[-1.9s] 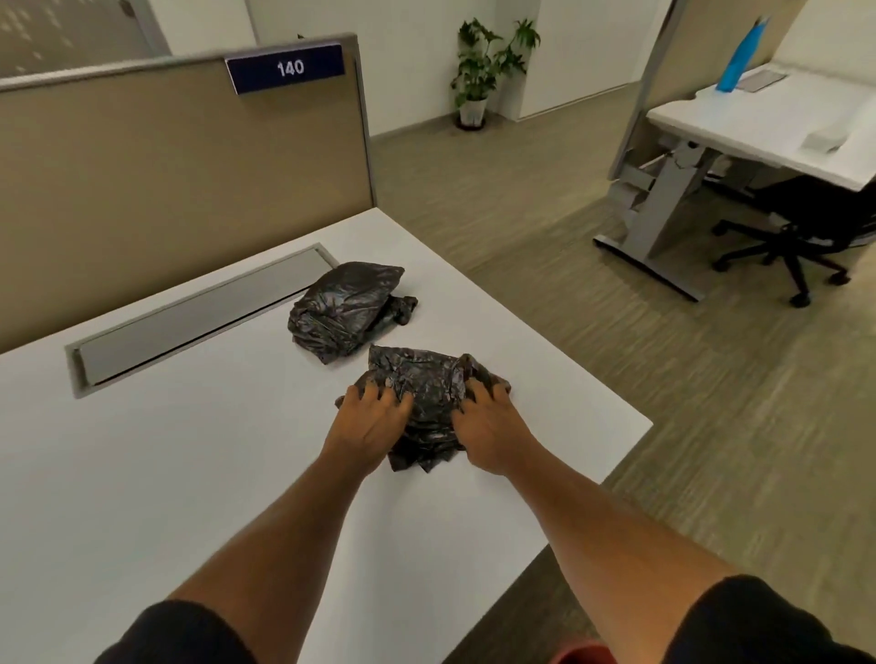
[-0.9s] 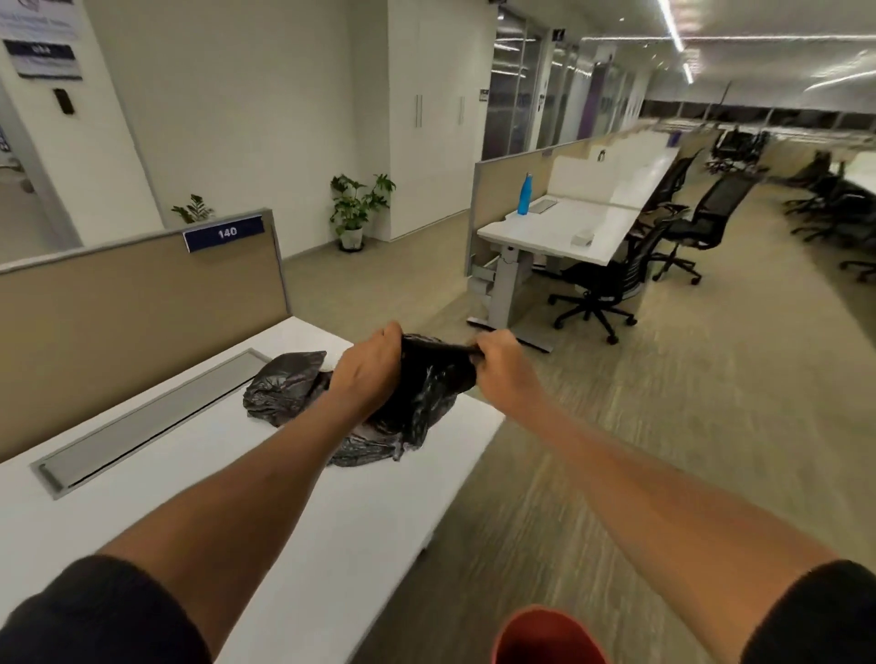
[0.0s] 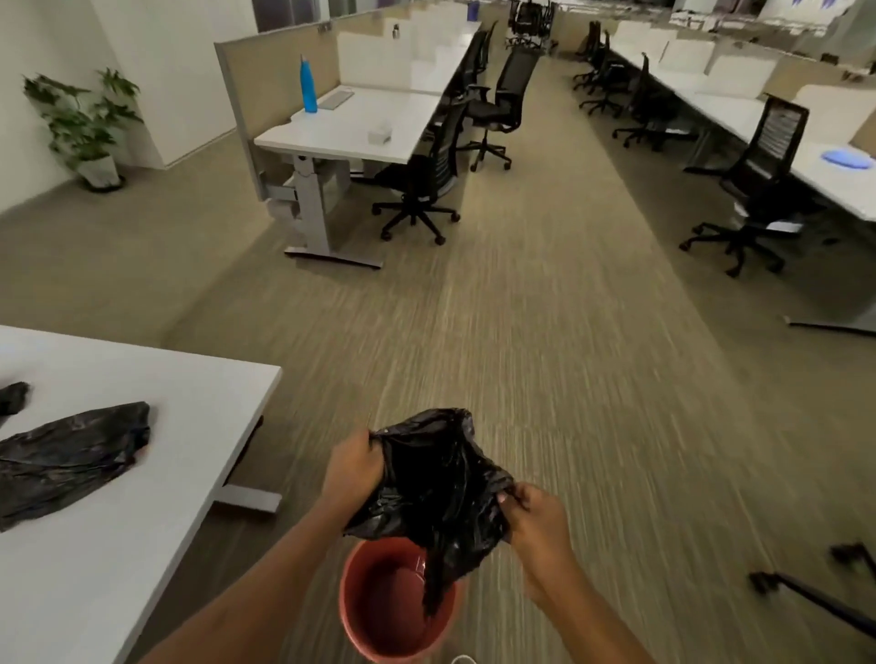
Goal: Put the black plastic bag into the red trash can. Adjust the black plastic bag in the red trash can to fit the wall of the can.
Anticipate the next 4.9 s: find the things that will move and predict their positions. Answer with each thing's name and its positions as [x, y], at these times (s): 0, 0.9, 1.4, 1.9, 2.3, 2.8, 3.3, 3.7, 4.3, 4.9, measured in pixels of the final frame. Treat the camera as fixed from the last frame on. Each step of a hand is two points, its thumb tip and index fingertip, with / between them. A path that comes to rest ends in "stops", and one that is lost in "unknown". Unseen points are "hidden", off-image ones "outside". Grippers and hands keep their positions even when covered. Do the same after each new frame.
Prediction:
black plastic bag: [435, 490] [471, 528] [428, 571] [411, 571] [405, 590] [396, 568] [392, 578] [397, 561] [395, 561] [398, 572]
left hand: [372, 442]/[370, 456] [468, 491]/[452, 484] [386, 555]/[387, 550] [375, 563]/[371, 557] [389, 542]/[380, 548] [378, 520]/[371, 527] [381, 526]/[367, 534] [366, 544]/[335, 551] [346, 557]/[343, 568] [324, 579]/[331, 574]
right hand: [496, 496]/[485, 499] [471, 482]/[458, 483] [459, 525]/[459, 528] [466, 548]/[470, 552] [441, 547]/[449, 551] [428, 521]/[440, 531] [437, 538]/[448, 546] [439, 532]/[466, 534] [442, 540]/[452, 560] [475, 594]/[473, 589]

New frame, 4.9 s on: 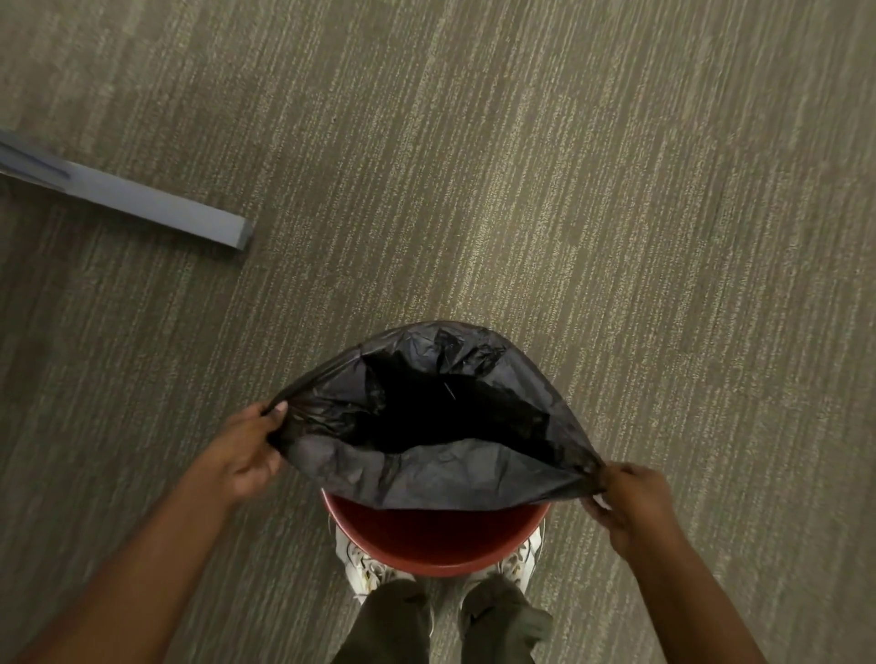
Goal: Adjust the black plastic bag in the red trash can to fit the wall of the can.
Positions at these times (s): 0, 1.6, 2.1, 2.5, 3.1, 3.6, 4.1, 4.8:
black plastic bag: [438, 418] [438, 459] [441, 458] [441, 467] [445, 454] [444, 452] [434, 453] [445, 446]
left hand: [289, 410]/[300, 404] [308, 504]/[326, 502] [322, 484]/[334, 472] [317, 494]/[339, 493] [290, 396]/[308, 396] [356, 357]/[356, 369] [316, 343]/[316, 369] [316, 410]/[332, 417]
right hand: [594, 483]/[591, 474] [524, 550]/[509, 530] [526, 524]/[505, 510] unknown

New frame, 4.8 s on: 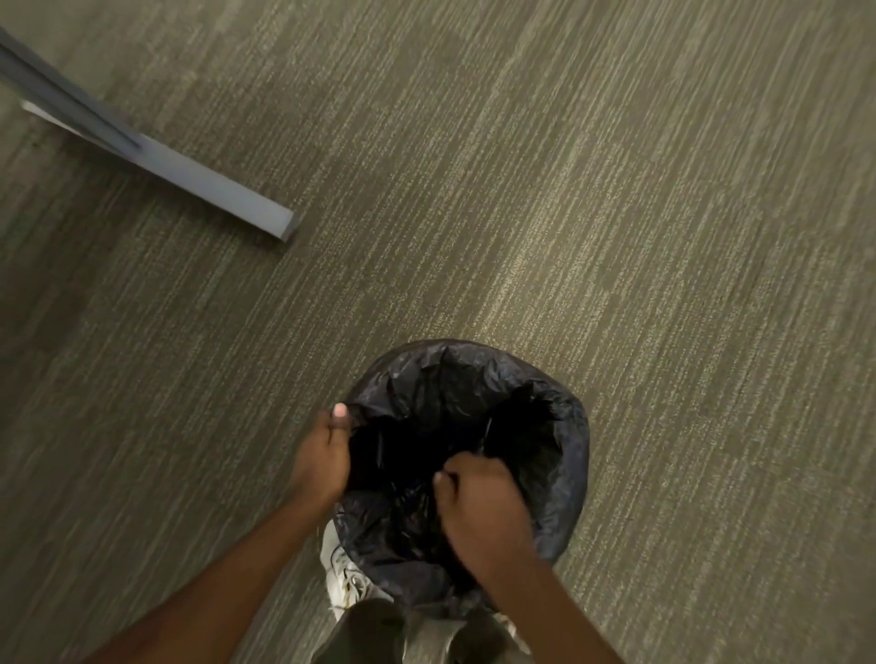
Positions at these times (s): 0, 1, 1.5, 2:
black plastic bag: [458, 465] [426, 462] [246, 383] [203, 378]
red trash can: [458, 476] [417, 468] [204, 399] [150, 402]
left hand: [339, 406]/[349, 417] [320, 522]/[322, 523] [193, 450]/[151, 460] [173, 449]/[104, 457]
right hand: [438, 472]/[448, 466] [521, 402]/[511, 396] [328, 319]/[334, 305] [268, 311]/[295, 289]

